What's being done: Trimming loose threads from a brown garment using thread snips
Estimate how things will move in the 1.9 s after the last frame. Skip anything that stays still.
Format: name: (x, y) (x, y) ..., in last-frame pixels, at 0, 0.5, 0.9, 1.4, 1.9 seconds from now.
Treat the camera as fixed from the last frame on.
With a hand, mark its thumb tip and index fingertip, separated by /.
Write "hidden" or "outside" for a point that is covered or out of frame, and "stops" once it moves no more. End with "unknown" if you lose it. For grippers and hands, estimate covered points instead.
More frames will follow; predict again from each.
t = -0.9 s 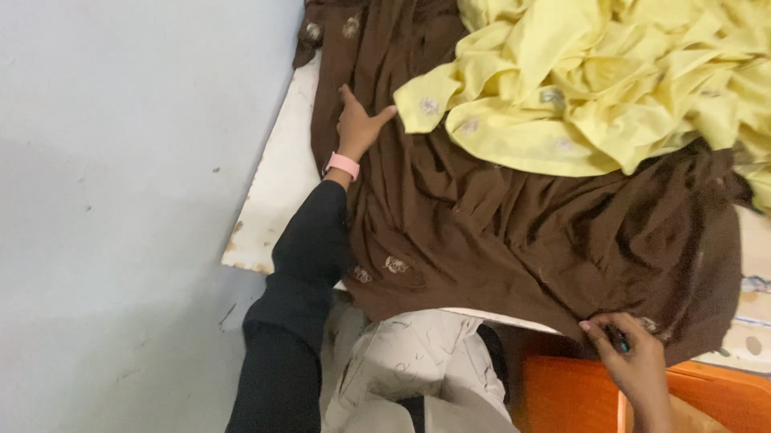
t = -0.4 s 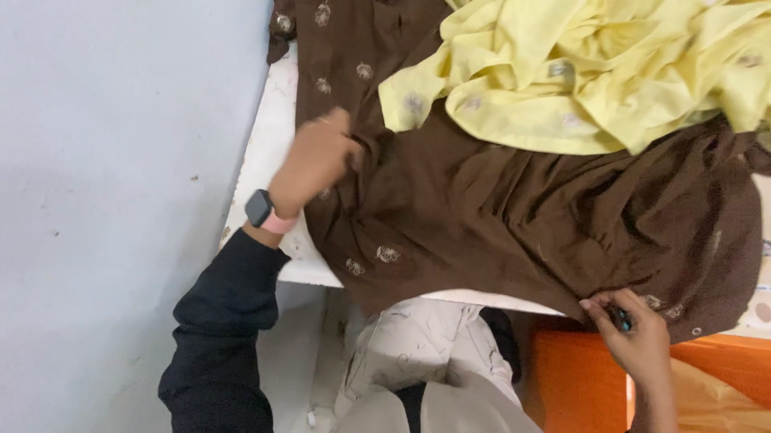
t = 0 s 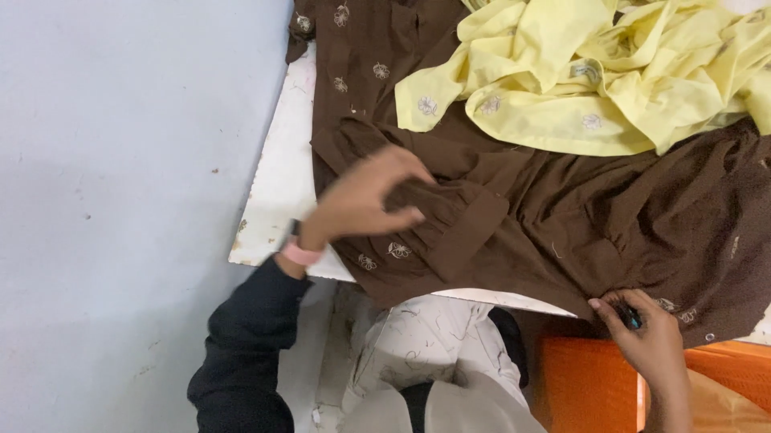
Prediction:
brown embroidered garment: (524, 204) (521, 208) (531, 209) (524, 213) (510, 214)
teal and black thread snips: (630, 315) (626, 321) (544, 236) (526, 277) (476, 307)
left hand: (422, 212)/(430, 181) (465, 208)/(462, 203) (469, 220)/(468, 212) (477, 309)/(452, 263) (405, 270)/(402, 277)
right hand: (596, 303)/(599, 307) (590, 312)/(597, 303) (505, 235)/(512, 219) (478, 267)/(496, 267) (433, 293)/(439, 287)

